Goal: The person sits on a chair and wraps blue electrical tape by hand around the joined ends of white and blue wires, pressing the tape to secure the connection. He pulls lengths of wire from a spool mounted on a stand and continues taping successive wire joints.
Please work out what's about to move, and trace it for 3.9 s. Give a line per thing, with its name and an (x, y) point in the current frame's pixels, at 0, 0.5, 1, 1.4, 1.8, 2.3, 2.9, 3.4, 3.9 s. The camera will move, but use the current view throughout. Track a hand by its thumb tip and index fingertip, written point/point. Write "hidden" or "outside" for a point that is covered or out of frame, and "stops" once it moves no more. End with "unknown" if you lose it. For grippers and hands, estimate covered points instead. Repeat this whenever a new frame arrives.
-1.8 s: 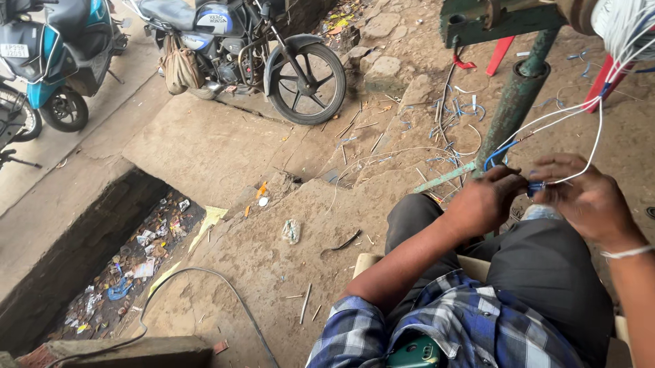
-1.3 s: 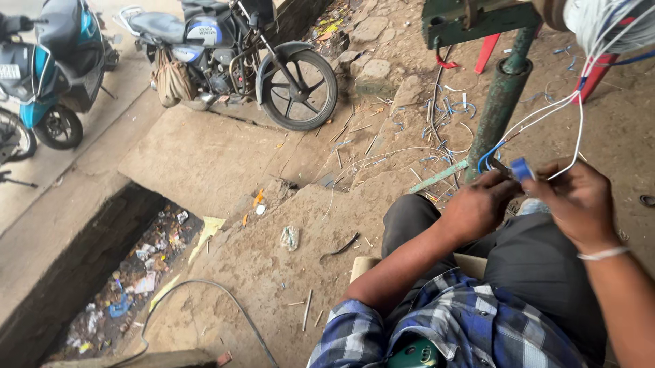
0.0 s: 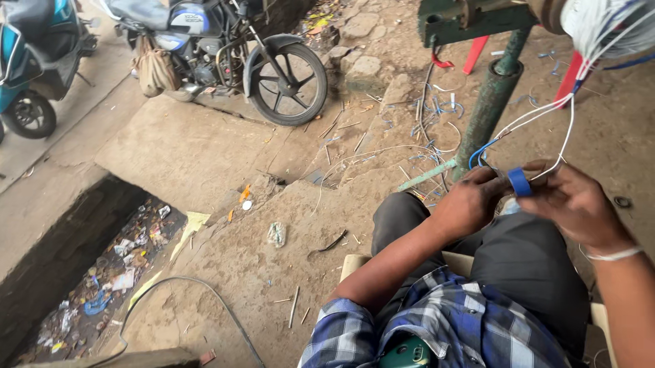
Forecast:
blue electrical tape roll: (519, 182) (526, 185) (513, 185) (505, 181) (523, 189) (516, 180) (509, 170) (531, 182) (525, 185)
left hand: (501, 199)/(513, 184) (501, 192)/(507, 182) (498, 190)/(503, 181) (495, 198)/(504, 190) (485, 197)/(497, 187) (499, 193)/(505, 185) (502, 193)/(510, 181) (500, 195)/(509, 184) (506, 195)/(510, 187)
right hand: (517, 194)/(525, 174) (518, 198)/(520, 176) (510, 192)/(513, 175) (512, 192)/(517, 175) (504, 200)/(506, 184) (504, 179)/(510, 165) (527, 194)/(527, 174) (524, 195)/(525, 176) (514, 188)/(511, 176)

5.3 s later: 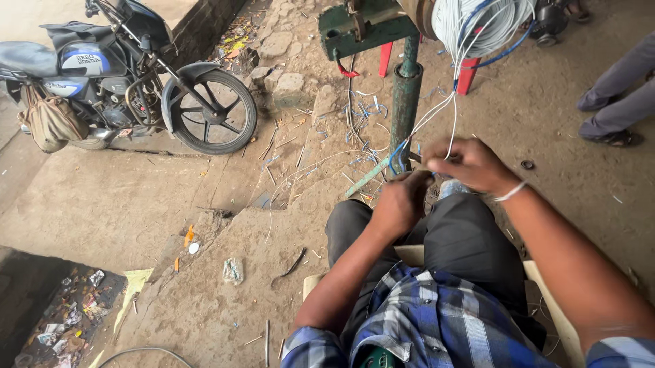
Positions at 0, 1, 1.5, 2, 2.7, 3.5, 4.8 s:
blue electrical tape roll: hidden (449, 162) (446, 167) (430, 160) (420, 163) hidden (456, 225)
joined white and blue wire leads: (427, 133) (429, 137) (428, 137) (433, 139) (433, 134) (442, 137) (644, 105)
left hand: (426, 184)/(429, 176) (422, 183)/(426, 175) (423, 184)/(428, 175) (424, 187)/(428, 179) (414, 186)/(420, 177) (429, 92)/(418, 100) outside
right hand: (435, 171)/(426, 159) (440, 178)/(438, 164) (437, 178)/(430, 163) (434, 169)/(425, 154) (435, 172)/(425, 157) (411, 171)/(436, 158) (445, 235)/(445, 219)

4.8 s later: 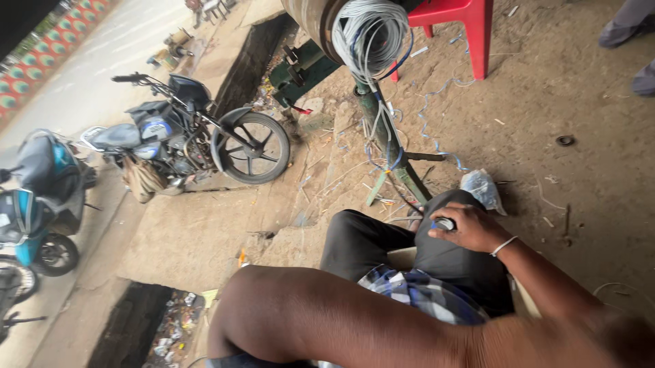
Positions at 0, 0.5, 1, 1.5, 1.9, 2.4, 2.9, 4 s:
blue electrical tape roll: (443, 224) (440, 211) (444, 210) (443, 216) (461, 196) (473, 194) (464, 203) hidden
joined white and blue wire leads: (385, 143) (385, 143) (385, 143) (385, 143) (420, 73) (444, 34) (354, 77) (189, 147)
brown cylinder with white wire coil: (343, 20) (343, 20) (325, 28) (312, 33) (303, 37) (329, 8) (324, 2) (304, 18)
green metal roller cradle: (300, 74) (300, 74) (300, 74) (300, 74) (329, 79) (346, 76) (329, 76) (274, 48)
left hand: outside (431, 273)/(444, 259) (427, 216)/(427, 202) (432, 215)/(431, 214) (428, 181)/(435, 177) (480, 76)/(457, 58) (418, 116)/(424, 112) (340, 179)/(347, 185)
right hand: (431, 236)/(433, 219) (436, 223)/(437, 200) (439, 221)/(445, 195) (439, 231)/(441, 204) (458, 208)/(456, 187) (466, 203)/(469, 185) (459, 214)/(460, 189) (393, 163)/(388, 157)

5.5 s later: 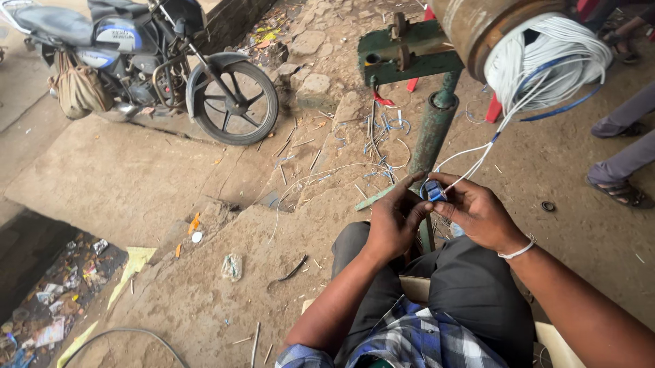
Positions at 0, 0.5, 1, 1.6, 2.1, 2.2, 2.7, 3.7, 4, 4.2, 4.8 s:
blue electrical tape roll: (435, 191) (441, 202) (445, 209) (435, 192) (451, 209) (433, 197) (447, 208) (438, 196) (446, 201) (445, 206) (452, 203)
left hand: (430, 207)/(421, 176) (429, 212)/(430, 190) (415, 229)/(438, 208) (441, 216)/(438, 210) (432, 209)/(432, 204) (429, 211)/(433, 203) (428, 211)/(427, 207) (437, 215)/(436, 209) (430, 208)/(430, 203) (428, 207)/(429, 201) (424, 200)/(428, 192)
right hand: (438, 207)/(430, 178) (441, 215)/(432, 185) (446, 223)/(439, 204) (441, 200)/(448, 186) (451, 226)/(442, 200) (454, 227)/(443, 198) (445, 218)/(440, 203) (439, 198)/(441, 181) (444, 214)/(440, 197) (451, 218)/(438, 195) (449, 215)/(442, 192)

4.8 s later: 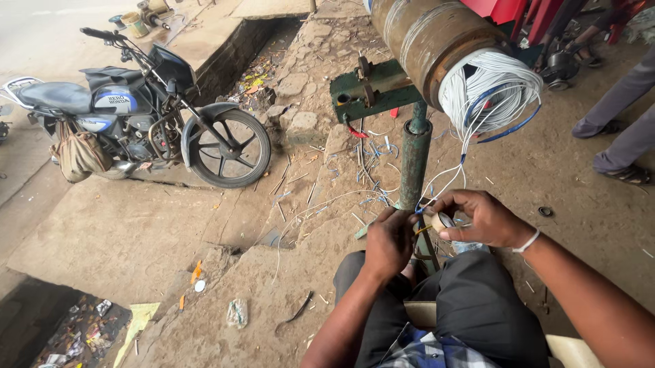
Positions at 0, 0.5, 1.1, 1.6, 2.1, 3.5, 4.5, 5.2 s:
blue electrical tape roll: (442, 223) (404, 219) hidden hidden hidden hidden hidden hidden
joined white and blue wire leads: (436, 191) (447, 202) (444, 205) (446, 207) (438, 204) (449, 198) (423, 191) (420, 193)
left hand: (414, 223)/(416, 215) (436, 234)/(440, 234) (435, 259)/(442, 247) (425, 232)/(424, 215) (432, 216)/(437, 199) (438, 232)/(427, 230) (456, 314)/(454, 302) (426, 330)/(432, 316)
right hand: (441, 235)/(431, 213) (440, 219)/(434, 201) (456, 215)/(439, 219) (449, 227)/(454, 223) (432, 217)/(440, 213) (445, 201)/(433, 209) (410, 187)/(406, 201) (424, 187)/(407, 194)

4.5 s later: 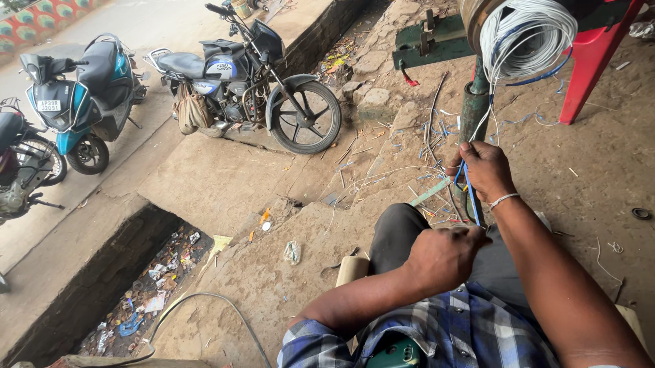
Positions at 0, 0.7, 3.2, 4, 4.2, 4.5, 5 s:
joined white and blue wire leads: (476, 148) (471, 149) hidden (510, 150) (504, 148) (499, 157) (499, 153)
left hand: (480, 247)/(481, 239) (454, 272)/(463, 263) (505, 181)/(497, 174) (489, 171)/(492, 162) (476, 168)/(477, 161) (482, 187)/(482, 180) (482, 174)/(483, 161)
right hand: (463, 143)/(457, 156) (476, 141)/(458, 149) unknown

